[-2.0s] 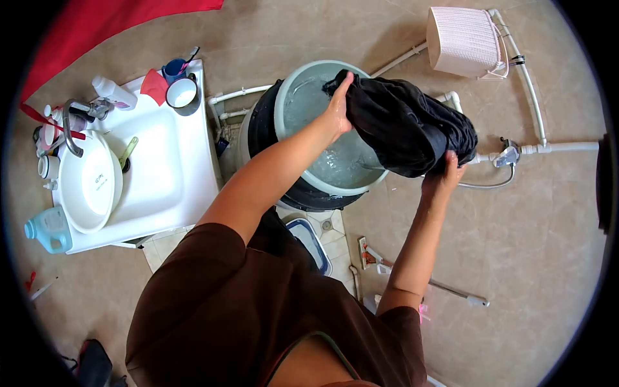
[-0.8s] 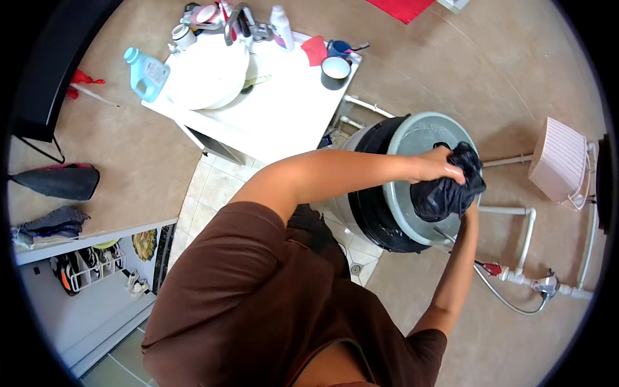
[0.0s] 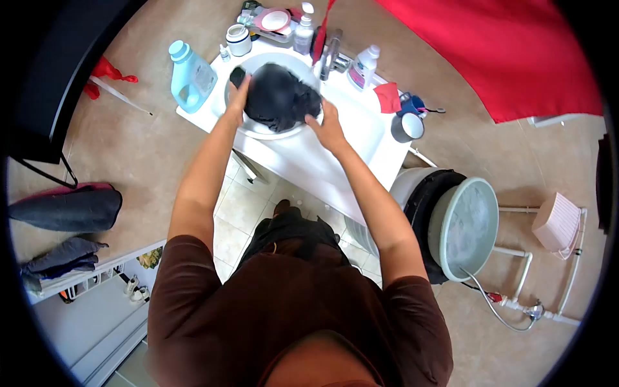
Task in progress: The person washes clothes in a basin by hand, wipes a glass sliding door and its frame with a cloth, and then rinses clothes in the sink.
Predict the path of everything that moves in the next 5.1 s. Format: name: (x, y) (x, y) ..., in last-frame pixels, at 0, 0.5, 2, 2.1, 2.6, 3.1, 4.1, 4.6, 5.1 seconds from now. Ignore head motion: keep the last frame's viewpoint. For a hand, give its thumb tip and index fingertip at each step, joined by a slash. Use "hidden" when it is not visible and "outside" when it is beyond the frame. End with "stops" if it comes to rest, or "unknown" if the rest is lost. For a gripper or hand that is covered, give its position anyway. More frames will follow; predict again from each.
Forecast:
black wet garment: (278, 97) (265, 101) stops
chrome swivel faucet: (331, 50) (331, 50) (326, 35) stops
left hand: (253, 79)/(241, 82) (280, 131)/(274, 122) (293, 50)/(292, 39) (288, 46)/(286, 32) (308, 114)/(297, 101) unknown
right hand: (310, 118)/(323, 101) (340, 81)/(339, 66) (465, 260)/(478, 255) (486, 284)/(500, 280) (521, 311)/(534, 312) unknown

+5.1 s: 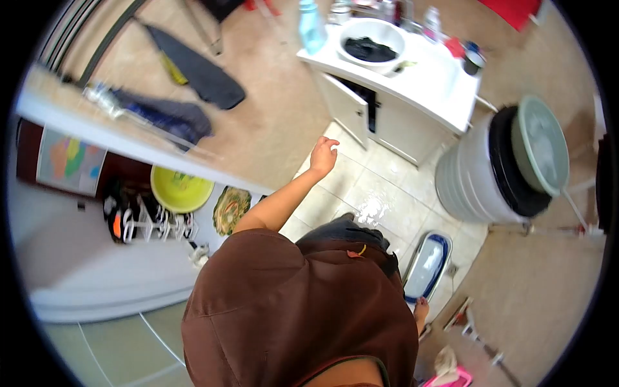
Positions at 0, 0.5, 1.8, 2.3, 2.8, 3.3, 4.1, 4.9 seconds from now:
grey cloth with blue trim: (169, 118) (169, 118) (169, 118) (159, 111) (129, 92) (243, 90) (479, 137) (537, 159)
left hand: (336, 151)/(338, 145) (208, 85)/(191, 86) (117, 108)/(104, 103) (95, 119)/(84, 101) (104, 109)/(88, 100) (217, 108)/(218, 94) (409, 143)/(422, 120) (531, 137)/(537, 129)
right hand: (417, 298)/(420, 297) (403, 241)/(409, 238) (179, 119)/(170, 103) (126, 96)/(125, 83) (85, 69)/(88, 59) (233, 77)/(242, 47) (484, 141)/(496, 134) (534, 162)/(537, 151)

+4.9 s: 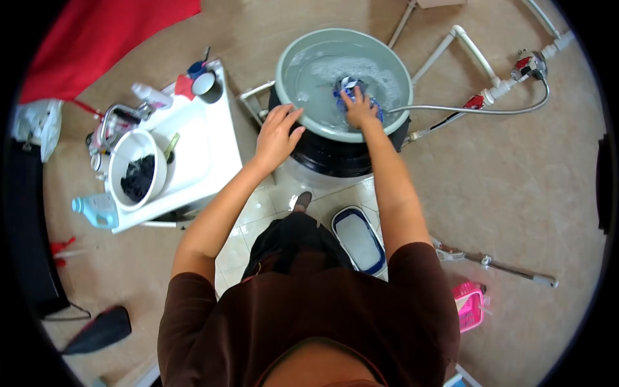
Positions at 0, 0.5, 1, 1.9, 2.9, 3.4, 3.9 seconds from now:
grey cloth with blue trim: (352, 97) (356, 102) (371, 84) (371, 88) (373, 80) (342, 98) (359, 69)
left hand: (301, 129)/(301, 111) (350, 96)/(349, 90) (390, 94)/(376, 92) (389, 95)/(380, 92) (389, 89)/(378, 90) (340, 83)/(328, 81) (367, 63)/(358, 67)
right hand: (347, 111)/(343, 93) (361, 96)/(365, 92) (378, 84)/(364, 81) (376, 83)/(357, 78) (373, 84)/(363, 78) (353, 89)/(355, 89) (369, 65)/(358, 60)

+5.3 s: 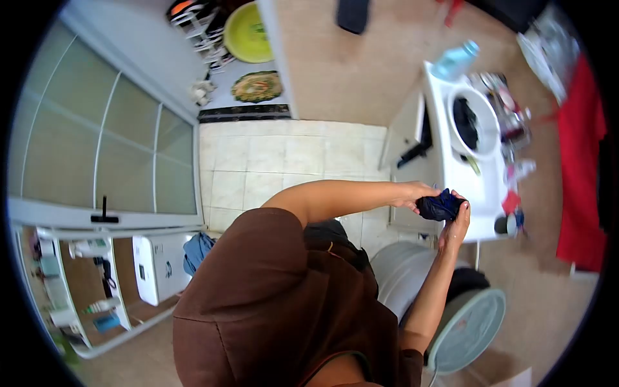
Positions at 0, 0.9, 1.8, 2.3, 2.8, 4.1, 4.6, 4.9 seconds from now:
grey cloth with blue trim: (440, 205) (197, 109) (517, 209) (493, 163) (335, 88) (148, 79) (134, 108) (109, 115)
left hand: (441, 192)/(438, 203) (186, 98)/(212, 96) (525, 182)/(511, 205) (496, 148)/(488, 154) (293, 86)/(292, 85) (138, 71)/(150, 73) (108, 99)/(118, 110) (91, 121)/(99, 123)
right hand: (467, 202)/(456, 196) (188, 107)/(188, 97) (540, 209)/(528, 210) (516, 161)/(503, 152) (396, 57)/(382, 56) (166, 61)/(168, 53) (131, 93)/(127, 108) (107, 93)/(100, 105)

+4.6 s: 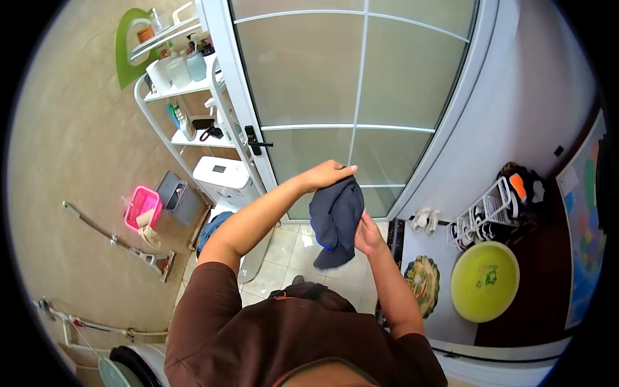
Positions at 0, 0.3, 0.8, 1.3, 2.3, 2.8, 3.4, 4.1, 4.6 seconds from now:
grey cloth with blue trim: (337, 219) (325, 181) (334, 92) (305, 63) (229, 18) (439, 12) (282, 49) (373, 72) (374, 114)
frosted glass door: (343, 102) (343, 102) (333, 89) (341, 52) (339, 39) (332, 55) (345, 59) (321, 70) (321, 79)
left hand: (355, 169)/(345, 183) (323, 145)/(326, 155) (276, 150)/(271, 143) (272, 154)/(270, 155) (272, 156)/(271, 156) (272, 155)/(271, 154) (273, 157)/(272, 156) (275, 161)/(274, 160) (276, 161)/(275, 161)
right hand: (361, 209)/(343, 202) (356, 174)/(341, 160) (340, 73)/(346, 68) (280, 75)/(283, 60) (215, 31)/(210, 20) outside (264, 63)/(257, 45) (351, 57)/(371, 55) (360, 114)/(359, 108)

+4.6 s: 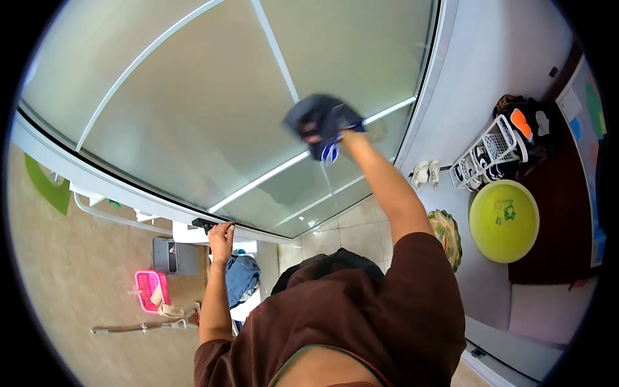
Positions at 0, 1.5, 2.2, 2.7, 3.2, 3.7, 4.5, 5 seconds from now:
grey cloth with blue trim: (324, 124) outside hidden outside (333, 97) (171, 174) (178, 217) (331, 154)
frosted glass door: (237, 97) (230, 37) (222, 37) (245, 67) (258, 120) (286, 101) (276, 122) (251, 144)
left hand: (233, 227)/(232, 225) (235, 234)/(232, 231) (239, 242)/(238, 241) (238, 239)/(236, 238) (237, 234)/(235, 234) (234, 233)/(234, 232) (238, 241)/(235, 237) (243, 245)/(240, 237)

